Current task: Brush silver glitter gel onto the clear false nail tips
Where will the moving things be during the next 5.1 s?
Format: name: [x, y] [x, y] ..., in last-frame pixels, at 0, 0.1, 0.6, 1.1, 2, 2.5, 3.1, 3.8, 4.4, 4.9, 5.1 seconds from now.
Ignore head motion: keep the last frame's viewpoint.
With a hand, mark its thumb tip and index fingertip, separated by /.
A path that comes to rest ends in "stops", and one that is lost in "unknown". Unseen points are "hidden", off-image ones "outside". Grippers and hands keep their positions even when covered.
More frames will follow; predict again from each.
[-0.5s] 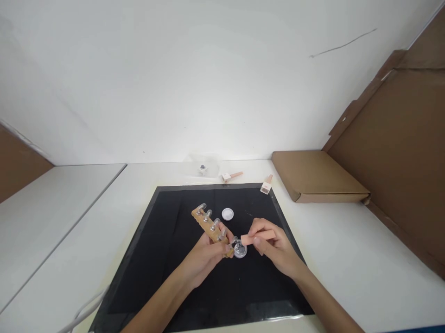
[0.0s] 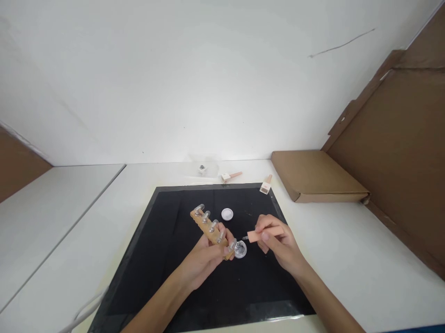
peach-handled nail gel brush: [263, 234] [261, 239] [262, 245] [259, 244] [260, 246] [259, 244] [260, 236] [258, 233] [256, 233] stops
left hand: [232, 251]/[221, 240] [234, 250]/[221, 240] [236, 252]/[221, 245] [237, 253]/[222, 246] [236, 252]/[221, 245] [236, 254]/[222, 247] [236, 250]/[222, 247] [236, 241]/[223, 241] stops
right hand: [260, 232]/[256, 235] [260, 238]/[255, 239] [259, 248]/[257, 254] [255, 245]/[254, 252] [259, 252]/[254, 256] [257, 248]/[255, 253] [260, 238]/[255, 240] [254, 231]/[252, 236] [250, 230]/[249, 240] [250, 230]/[252, 242] [246, 234]/[248, 245]

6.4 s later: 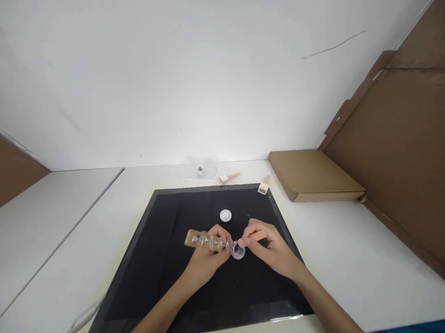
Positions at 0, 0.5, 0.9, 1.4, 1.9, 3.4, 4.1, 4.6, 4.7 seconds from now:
left hand: [237, 246]/[224, 246] [236, 247]/[224, 247] [231, 239]/[220, 242] [232, 245]/[223, 246] [234, 244]/[223, 246] [237, 249]/[222, 248] [235, 249]/[220, 247] [234, 255]/[218, 250] [232, 254]/[215, 248]
right hand: [242, 237]/[245, 250] [244, 232]/[243, 247] [242, 239]/[243, 250] [245, 234]/[241, 241] [243, 236]/[242, 246] [245, 233]/[245, 250] [245, 238]/[245, 250] [250, 227]/[247, 241] [250, 230]/[249, 241]

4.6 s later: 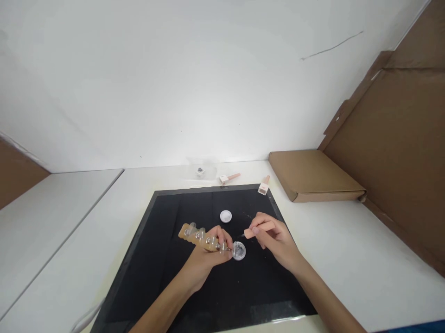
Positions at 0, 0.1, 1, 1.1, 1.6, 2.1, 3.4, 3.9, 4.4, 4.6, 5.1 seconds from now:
peach-handled nail gel brush: [257, 230] [258, 233] [255, 230] [257, 232] [251, 238] [255, 236] [251, 238] [254, 231] [254, 231] [255, 236] [254, 239]
left hand: [236, 254]/[220, 249] [234, 254]/[218, 247] [228, 251]/[218, 242] [227, 251]/[217, 241] [227, 253]/[220, 242] [224, 253]/[217, 241] [227, 253]/[220, 241] [226, 256]/[219, 244] [227, 255]/[219, 244] [231, 252]/[220, 243] [231, 250]/[220, 243]
right hand: [252, 226]/[249, 240] [253, 229]/[251, 240] [253, 229]/[249, 231] [255, 232]/[250, 235] [248, 240]/[243, 241] [252, 238]/[247, 238] [246, 239]/[242, 241] [249, 230]/[247, 233] [251, 228]/[247, 231] [253, 234]/[248, 238] [250, 237]/[247, 241]

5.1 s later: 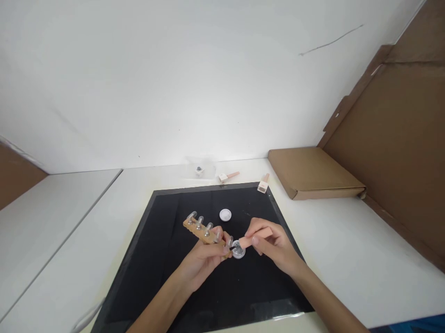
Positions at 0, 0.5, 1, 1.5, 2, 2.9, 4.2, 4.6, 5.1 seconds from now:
wooden stand with clear false nail tips: [207, 236] [204, 237] [200, 236] stops
peach-handled nail gel brush: [253, 239] [254, 233] [254, 246] [253, 251] [252, 249] [256, 237] [252, 244] stops
left hand: [230, 251]/[219, 243] [231, 250]/[216, 244] [231, 240]/[215, 240] [231, 240]/[215, 240] [231, 241]/[213, 240] [231, 243]/[212, 242] [231, 239]/[212, 241] stops
right hand: [249, 236]/[246, 240] [250, 231]/[247, 236] [248, 249]/[244, 252] [248, 254]/[243, 256] [247, 252]/[241, 256] [251, 236]/[248, 242] [244, 243]/[242, 251] stops

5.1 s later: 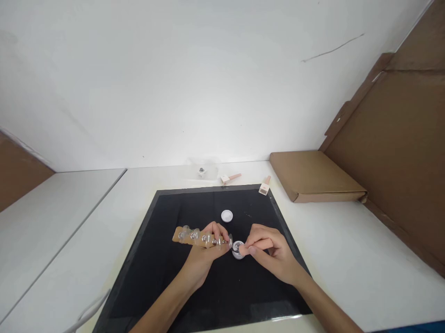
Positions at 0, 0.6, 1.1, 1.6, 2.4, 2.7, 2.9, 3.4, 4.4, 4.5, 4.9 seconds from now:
right hand: [248, 243]/[246, 255] [251, 240]/[248, 246] [249, 241]/[246, 247] [247, 244]/[245, 251] [247, 248]/[243, 254] [250, 244]/[247, 247] [247, 252]/[243, 258] stops

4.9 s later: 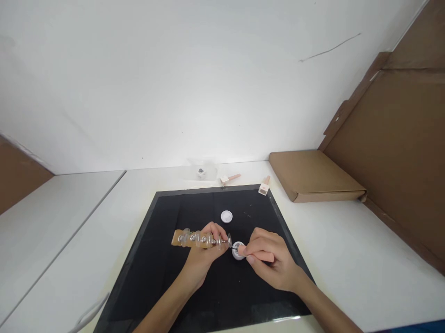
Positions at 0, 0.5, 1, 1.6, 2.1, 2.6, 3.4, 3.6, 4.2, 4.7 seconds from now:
peach-handled nail gel brush: [254, 253] [252, 248] [251, 251] [253, 245] [252, 245] [250, 249] [254, 243] [248, 257] [253, 245] [255, 251]
left hand: [233, 242]/[217, 244] [232, 241]/[216, 243] [231, 242]/[216, 243] [231, 244]/[216, 244] [232, 243]/[216, 244] [233, 243]/[217, 243] [231, 245]/[215, 244] [232, 243]/[215, 243] [233, 250]/[216, 248] [237, 252]/[219, 252]
right hand: [249, 253]/[243, 259] [248, 250]/[240, 252] [246, 250]/[240, 256] [248, 245]/[243, 250] [246, 245]/[241, 250] [245, 249]/[242, 255] [248, 245]/[243, 247] [242, 259]/[237, 262] [247, 244]/[243, 249] [247, 249]/[247, 260]

